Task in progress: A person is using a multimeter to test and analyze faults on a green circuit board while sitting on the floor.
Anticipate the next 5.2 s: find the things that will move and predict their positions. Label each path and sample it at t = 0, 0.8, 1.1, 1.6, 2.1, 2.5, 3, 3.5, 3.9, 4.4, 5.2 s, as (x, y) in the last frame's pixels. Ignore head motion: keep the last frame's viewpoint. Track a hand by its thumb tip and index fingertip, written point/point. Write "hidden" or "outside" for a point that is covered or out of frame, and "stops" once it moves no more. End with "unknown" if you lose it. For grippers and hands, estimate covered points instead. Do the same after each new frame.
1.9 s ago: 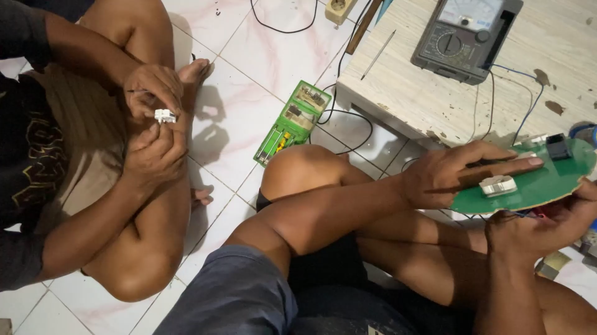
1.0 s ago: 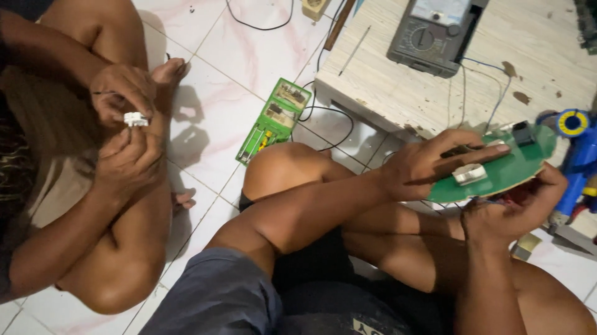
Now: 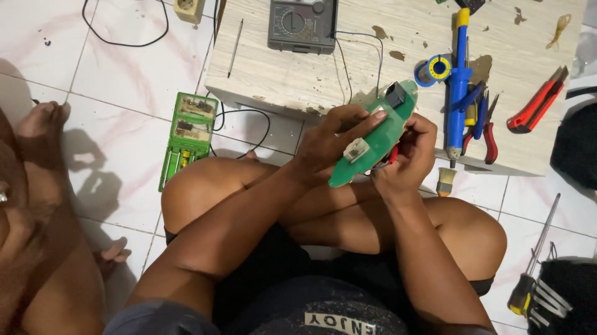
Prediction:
left hand: (373, 166)/(380, 117) (374, 152)/(377, 114) (372, 148)/(372, 113) (374, 145)/(376, 111) (371, 142)/(375, 110) (376, 142)/(379, 112) (375, 140)/(378, 112) (373, 147)/(377, 114) (372, 152)/(376, 114) (376, 151)/(380, 115) (377, 150)/(377, 116)
right hand: (377, 135)/(398, 124) (374, 132)/(400, 124) (374, 129)/(400, 123) (375, 127)/(400, 122) (374, 128)/(397, 121) (375, 130)/(398, 122) (375, 129)/(402, 120) (377, 127)/(402, 121) (373, 126)/(403, 121) (375, 128)/(405, 122) (385, 123)/(404, 122)

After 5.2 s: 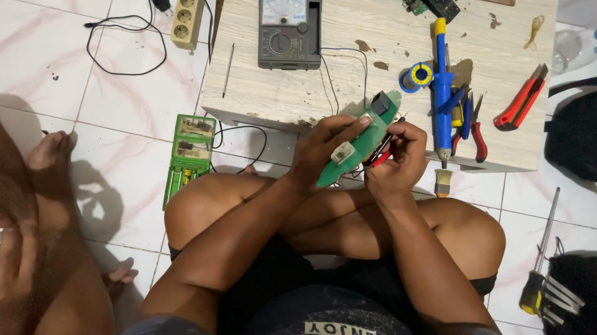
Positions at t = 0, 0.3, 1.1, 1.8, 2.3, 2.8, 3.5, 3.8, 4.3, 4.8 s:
green oval circuit board: (360, 140) (360, 138) (345, 128) (351, 133) (351, 134) (353, 136) (363, 140) (366, 141) stops
red and black multimeter probes: (382, 151) (382, 150) (376, 148) (376, 148) (376, 148) (375, 150) (391, 158) (404, 153) (408, 145) (408, 148)
left hand: (366, 154)/(363, 122) (367, 152)/(362, 120) (345, 130)/(354, 113) (350, 143)/(356, 115) (352, 142)/(357, 115) (358, 183)/(353, 119) (365, 164)/(365, 129) (362, 163)/(368, 134) (358, 157)/(369, 135) (360, 155)/(371, 137)
right hand: (371, 128)/(389, 125) (371, 128)/(388, 125) (356, 130)/(382, 123) (360, 128)/(382, 125) (361, 129)/(383, 125) (365, 132)/(384, 127) (373, 132)/(392, 129) (375, 136)/(390, 131) (372, 133)/(388, 126) (367, 134)/(383, 125)

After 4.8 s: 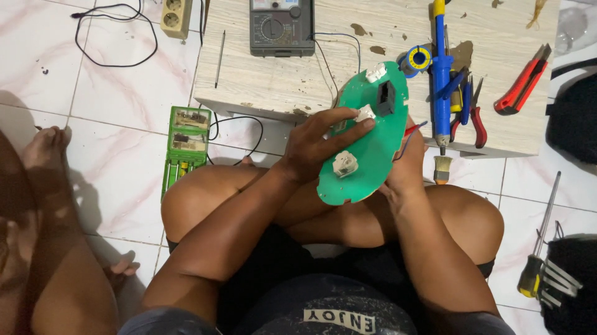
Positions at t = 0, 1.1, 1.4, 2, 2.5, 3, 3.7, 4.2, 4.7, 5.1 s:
green oval circuit board: (365, 133) (362, 134) (363, 134) (363, 133) (361, 133) (353, 128) stops
red and black multimeter probes: (409, 136) (406, 135) (407, 133) (409, 130) (405, 132) (380, 139) stops
left hand: (359, 144)/(369, 124) (358, 139)/(370, 120) (355, 136)/(371, 121) (355, 137)/(370, 118) (364, 149)/(366, 116) (360, 166)/(356, 111) (362, 140)/(358, 111) stops
right hand: (365, 122)/(383, 112) (368, 124)/(376, 125) (368, 126)/(377, 127) (369, 126)/(379, 127) (368, 129)/(375, 120) (363, 125)/(387, 114) stops

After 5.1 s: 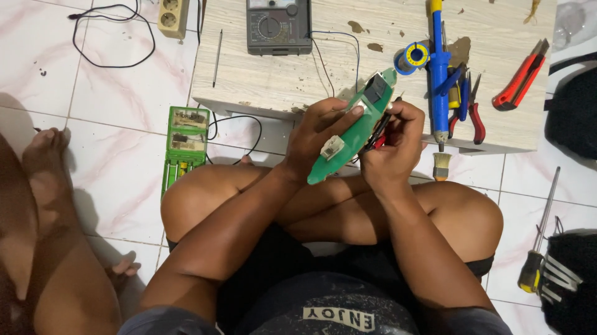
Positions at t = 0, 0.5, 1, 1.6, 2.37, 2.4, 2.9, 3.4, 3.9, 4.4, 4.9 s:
green oval circuit board: (353, 127) (351, 126) (352, 126) (350, 124) (347, 113) (347, 114) (349, 114) (350, 114) stops
red and black multimeter probes: (380, 136) (377, 137) (376, 137) (376, 135) (370, 168) (370, 168) (372, 166) (375, 162) (374, 163) (376, 158) (368, 161)
left hand: (359, 140)/(355, 108) (356, 139)/(353, 109) (358, 139)/(353, 109) (357, 136)/(352, 105) (348, 122)/(348, 95) (348, 122)/(348, 95) (351, 124)/(351, 97) (350, 125)/(349, 98) (350, 123)/(352, 97) (355, 125)/(356, 96) (358, 138)/(351, 87)
right hand: (362, 117)/(387, 111) (364, 115)/(383, 111) (365, 117)/(382, 111) (362, 118)/(382, 110) (346, 149)/(373, 146) (346, 148)/(372, 146) (350, 148)/(371, 148) (349, 146)/(382, 135) (347, 151)/(382, 138) (354, 146)/(385, 132) (339, 142)/(383, 131)

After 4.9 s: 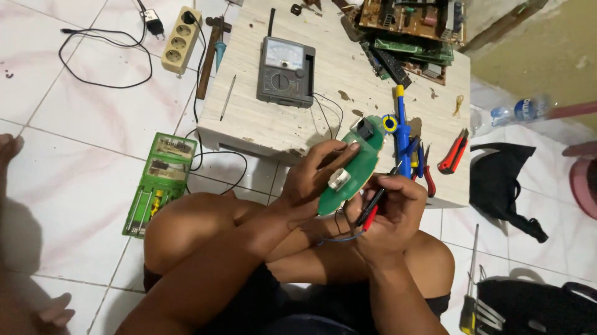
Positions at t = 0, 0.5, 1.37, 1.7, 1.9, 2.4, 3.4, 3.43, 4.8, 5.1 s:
green oval circuit board: (352, 166) (349, 163) (337, 177) (336, 181) (345, 182) (347, 184) (342, 186) (342, 186) (355, 189) (356, 185)
red and black multimeter probes: (373, 205) (367, 202) (369, 192) (360, 194) (365, 191) (369, 190) (364, 196) (364, 196) hidden hidden
left hand: (351, 189)/(353, 146) (351, 185)/(349, 143) (339, 174)/(343, 162) (337, 175)/(336, 166) (345, 209)/(350, 170) (350, 193)/(355, 172) (344, 184)/(342, 170) (344, 183)/(342, 170) (349, 191)/(353, 180) (342, 177)/(358, 178)
right hand: (349, 187)/(386, 181) (345, 181)/(375, 177) (348, 175)/(365, 171) (346, 179)/(360, 174) (350, 177)/(364, 173) (355, 177)/(369, 173) (349, 183)/(368, 180) (350, 183)/(368, 180) (356, 184)/(362, 175) (349, 187)/(356, 176)

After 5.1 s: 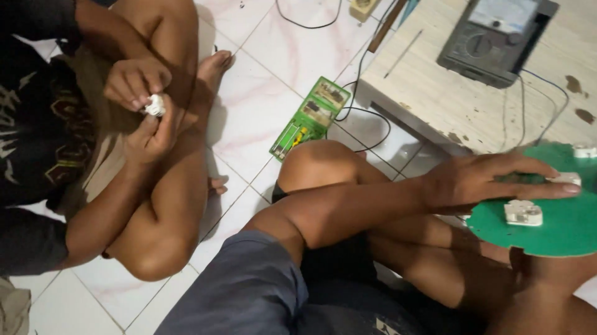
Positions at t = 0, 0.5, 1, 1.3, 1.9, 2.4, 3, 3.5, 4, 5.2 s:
left hand: (529, 182)/(563, 191) (522, 175)/(553, 188) (527, 188)/(562, 189) (517, 194)/(555, 187) (512, 241)/(559, 191) (520, 217)/(561, 193) (518, 193)/(556, 192) (523, 185)/(555, 190) (525, 186)/(555, 194) (523, 201)/(562, 193)
right hand: (534, 197)/(555, 189) (537, 193)/(566, 189) (545, 183)/(583, 186) (568, 200)/(591, 208) (551, 197)/(586, 205) (543, 200)/(588, 201) (561, 191)/outside (561, 197)/(578, 196) (562, 190)/(592, 189) (563, 201)/(594, 205)

